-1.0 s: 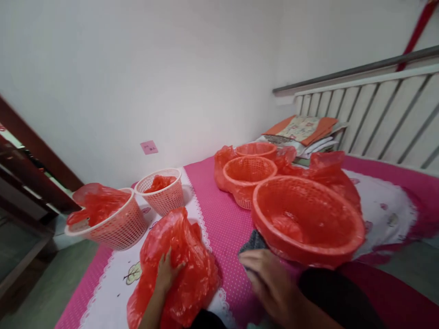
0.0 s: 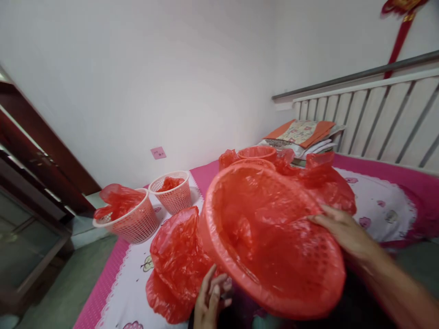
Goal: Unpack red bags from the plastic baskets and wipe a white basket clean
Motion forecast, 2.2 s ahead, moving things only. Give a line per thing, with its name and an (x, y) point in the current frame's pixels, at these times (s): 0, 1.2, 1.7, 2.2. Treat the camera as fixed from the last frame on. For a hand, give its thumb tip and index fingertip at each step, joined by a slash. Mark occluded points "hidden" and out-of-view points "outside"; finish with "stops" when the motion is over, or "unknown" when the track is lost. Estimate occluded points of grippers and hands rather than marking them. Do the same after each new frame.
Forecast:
large white plastic basket: (269, 239) (236, 247) (235, 253) (226, 252)
red plastic liner bag: (266, 234) (234, 245) (237, 247) (228, 248)
right hand: (314, 214)/(308, 207) (267, 221)/(262, 212) (266, 229)/(260, 218) (269, 229)/(266, 237)

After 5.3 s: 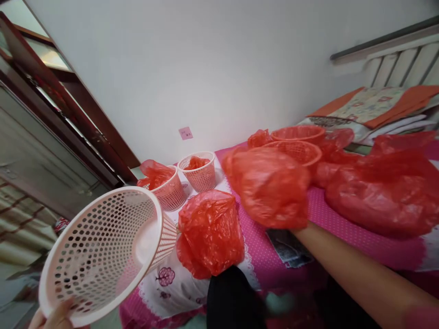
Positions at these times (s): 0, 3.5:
red plastic liner bag: (269, 186) (223, 210)
right hand: (241, 205)/(248, 183) (271, 206)/(270, 199)

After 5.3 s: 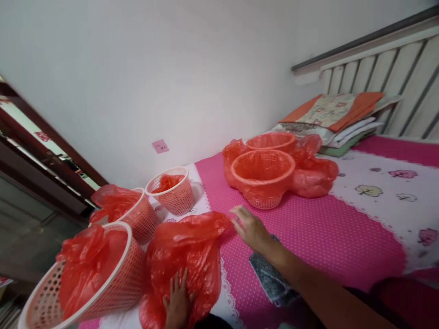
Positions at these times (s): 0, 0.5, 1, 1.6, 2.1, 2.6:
small white plastic basket: (263, 180) (267, 179) (240, 197) (222, 256) (225, 233) (227, 239)
red plastic liner bag: (263, 170) (267, 171) (237, 187) (207, 223) (220, 215) (225, 233)
left hand: (189, 293)/(186, 270) (194, 295)/(192, 276) (223, 241)/(207, 226) (179, 248)/(138, 243) (194, 238)/(177, 220) (204, 257)/(188, 236)
right hand: (236, 219)/(228, 213) (272, 191)/(270, 190) (264, 205)/(267, 210) (242, 230)/(254, 233) (255, 230)/(253, 229) (254, 215)/(253, 219)

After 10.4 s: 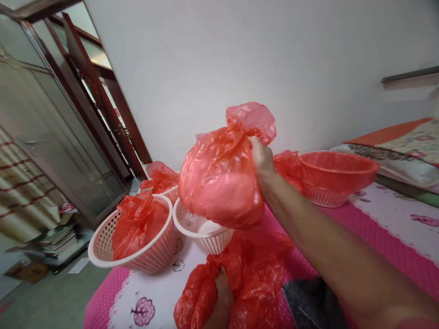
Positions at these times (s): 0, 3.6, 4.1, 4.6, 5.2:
large white plastic basket: (333, 180) (385, 206) outside outside outside
red plastic liner bag: (336, 170) (409, 198) outside outside outside

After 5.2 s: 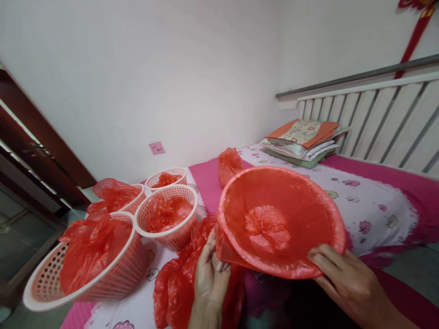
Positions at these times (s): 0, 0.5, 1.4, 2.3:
large white plastic basket: (280, 224) (268, 228) (264, 233) (259, 230)
red plastic liner bag: (276, 224) (266, 228) (264, 235) (259, 230)
left hand: (218, 241)/(216, 235) (245, 228)/(250, 224) (239, 247)/(232, 248) (241, 245)/(235, 250)
right hand: (315, 263)/(305, 262) (309, 264)/(298, 268) (314, 254)/(303, 239) (302, 246)/(302, 252)

